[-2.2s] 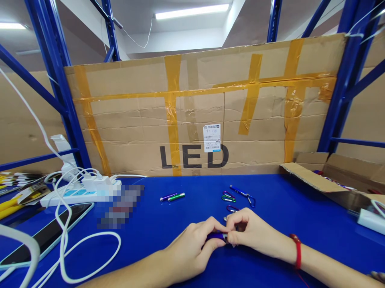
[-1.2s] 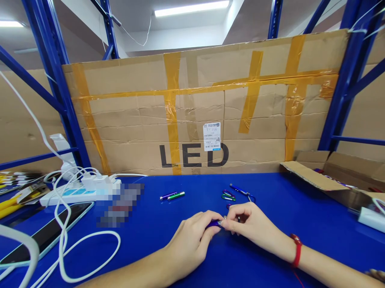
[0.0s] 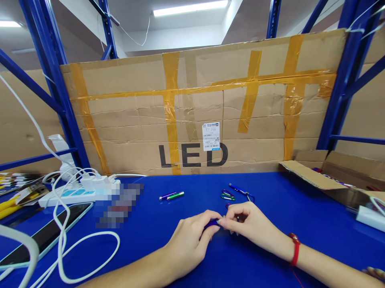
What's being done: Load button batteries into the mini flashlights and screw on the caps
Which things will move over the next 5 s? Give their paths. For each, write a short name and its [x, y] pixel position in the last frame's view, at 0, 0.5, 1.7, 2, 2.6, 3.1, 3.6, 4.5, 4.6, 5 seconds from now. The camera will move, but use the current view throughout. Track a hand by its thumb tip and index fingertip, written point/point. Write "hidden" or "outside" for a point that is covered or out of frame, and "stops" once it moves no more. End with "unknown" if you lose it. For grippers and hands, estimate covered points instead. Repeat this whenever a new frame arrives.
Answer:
left hand: [215, 226]/[223, 224] [215, 227]/[225, 224] [217, 227]/[225, 224] [216, 226]/[225, 223] [216, 227]/[225, 224] [217, 228]/[226, 224] [216, 227]/[225, 224] [213, 224]/[220, 228] [212, 223]/[220, 225] [213, 225]/[221, 231]

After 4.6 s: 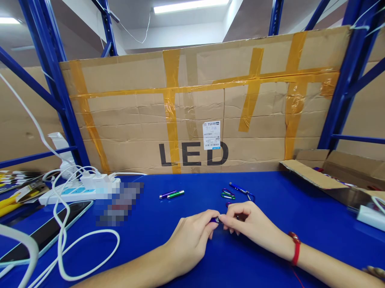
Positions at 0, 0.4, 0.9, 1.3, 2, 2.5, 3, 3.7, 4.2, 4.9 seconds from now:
purple mini flashlight body: [212, 220] [213, 222] [214, 222] [215, 222] [211, 215] [215, 225] [218, 236] [215, 232] stops
silver flashlight end cap: [218, 220] [219, 222] [219, 222] [220, 222] [218, 217] [223, 228] [226, 237] [224, 232] stops
left hand: [213, 221]/[220, 224] [214, 224]/[221, 230] [215, 225]/[222, 230] [214, 226]/[223, 228] [211, 217]/[219, 221] [220, 228]/[229, 229] [221, 238]/[226, 244] [217, 233]/[219, 239] [217, 231]/[220, 232] [219, 235]/[221, 233]
right hand: [217, 217]/[225, 232] [217, 220]/[226, 232] [216, 220]/[227, 233] [216, 222]/[228, 233] [222, 220]/[218, 213] [227, 223]/[223, 226] [221, 243]/[228, 237] [220, 242]/[230, 239] [217, 236]/[230, 234] [221, 239]/[229, 235]

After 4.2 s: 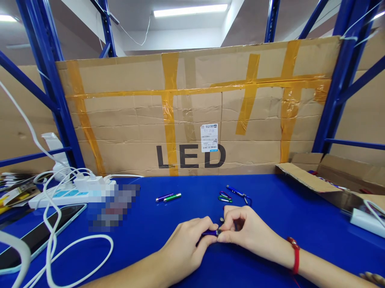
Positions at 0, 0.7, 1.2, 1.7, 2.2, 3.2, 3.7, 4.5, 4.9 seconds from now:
purple mini flashlight body: [210, 233] [212, 235] [213, 239] [213, 232] [209, 225] [211, 237] [211, 234] [209, 229] [207, 223]
silver flashlight end cap: [218, 233] [221, 234] [222, 239] [219, 231] [216, 226] [219, 237] [218, 234] [217, 229] [216, 223]
left hand: [213, 236]/[216, 237] [216, 240]/[218, 237] [215, 244]/[225, 240] [212, 234]/[223, 234] [209, 227]/[218, 228] [211, 239]/[214, 242] [210, 235]/[212, 240] [209, 231]/[218, 230] [208, 226]/[215, 223]
right hand: [213, 241]/[227, 239] [217, 244]/[226, 240] [219, 251]/[230, 246] [213, 239]/[227, 238] [214, 226]/[219, 227] [217, 245]/[222, 241] [215, 239]/[226, 239] [214, 235]/[222, 235] [216, 226]/[217, 219]

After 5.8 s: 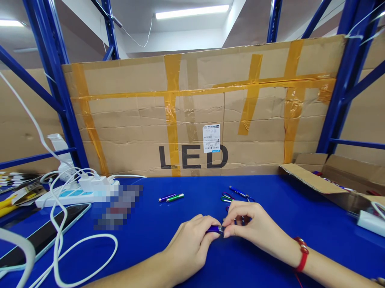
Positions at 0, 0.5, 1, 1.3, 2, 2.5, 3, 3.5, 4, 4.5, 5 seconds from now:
left hand: [215, 231]/[222, 232] [214, 235]/[222, 235] [213, 233]/[217, 235] [213, 235]/[216, 238] [214, 235]/[216, 238] [214, 235]/[225, 233] [214, 228]/[221, 226] [215, 236]/[219, 237] [214, 229]/[220, 225] [215, 231]/[222, 228] [216, 236]/[220, 237]
right hand: [219, 232]/[223, 230] [218, 236]/[225, 234] [218, 237]/[226, 236] [217, 237]/[226, 237] [216, 232]/[231, 240] [216, 237]/[228, 241] [221, 230]/[222, 224] [220, 231]/[224, 232] [224, 227]/[220, 221] [227, 227]/[221, 228] [227, 230]/[223, 234]

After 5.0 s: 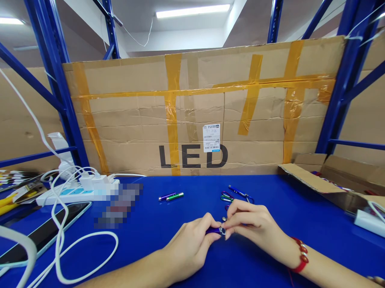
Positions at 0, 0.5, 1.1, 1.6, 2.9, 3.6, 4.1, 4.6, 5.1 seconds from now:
purple mini flashlight body: [213, 230] [213, 232] [212, 232] [211, 231] [210, 223] [215, 239] [213, 232] [209, 220] [214, 231]
silver flashlight end cap: [223, 231] [222, 232] [222, 231] [221, 231] [218, 222] [224, 239] [220, 229] [216, 220] [222, 231]
left hand: [216, 234]/[220, 235] [215, 235]/[218, 236] [215, 235]/[219, 235] [214, 233]/[217, 234] [212, 224]/[218, 223] [217, 243]/[222, 245] [216, 235]/[226, 234] [211, 222]/[216, 227] [216, 235]/[221, 237]
right hand: [226, 228]/[222, 232] [221, 234]/[224, 234] [219, 235]/[224, 233] [218, 234]/[224, 234] [216, 220]/[224, 228] [218, 243]/[226, 247] [214, 233]/[233, 238] [219, 220]/[218, 214] [222, 232]/[223, 232]

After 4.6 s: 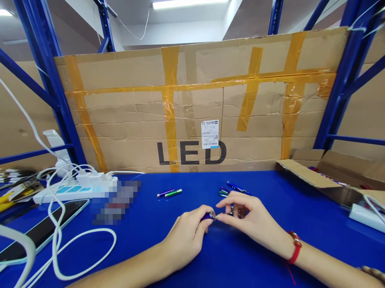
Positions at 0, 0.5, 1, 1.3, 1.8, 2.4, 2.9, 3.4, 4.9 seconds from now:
purple mini flashlight body: [206, 216] [211, 227] [206, 238] [206, 230] [205, 221] [205, 216] [205, 219] [208, 219] [214, 225]
silver flashlight end cap: [214, 215] [220, 227] [220, 231] [219, 227] [216, 221] [212, 215] [213, 217] [216, 217] [220, 225]
left hand: [209, 218]/[214, 222] [213, 230]/[218, 232] [219, 236]/[213, 238] [220, 233]/[218, 233] [215, 222]/[216, 223] [212, 216]/[214, 220] [213, 218]/[215, 219] [213, 222]/[219, 222] [216, 229]/[219, 229]
right hand: [216, 216]/[216, 210] [220, 227]/[221, 227] [210, 227]/[229, 252] [211, 223]/[223, 247] [212, 216]/[222, 233] [213, 215]/[216, 217] [213, 215]/[215, 217] [214, 216]/[219, 219] [218, 231]/[223, 229]

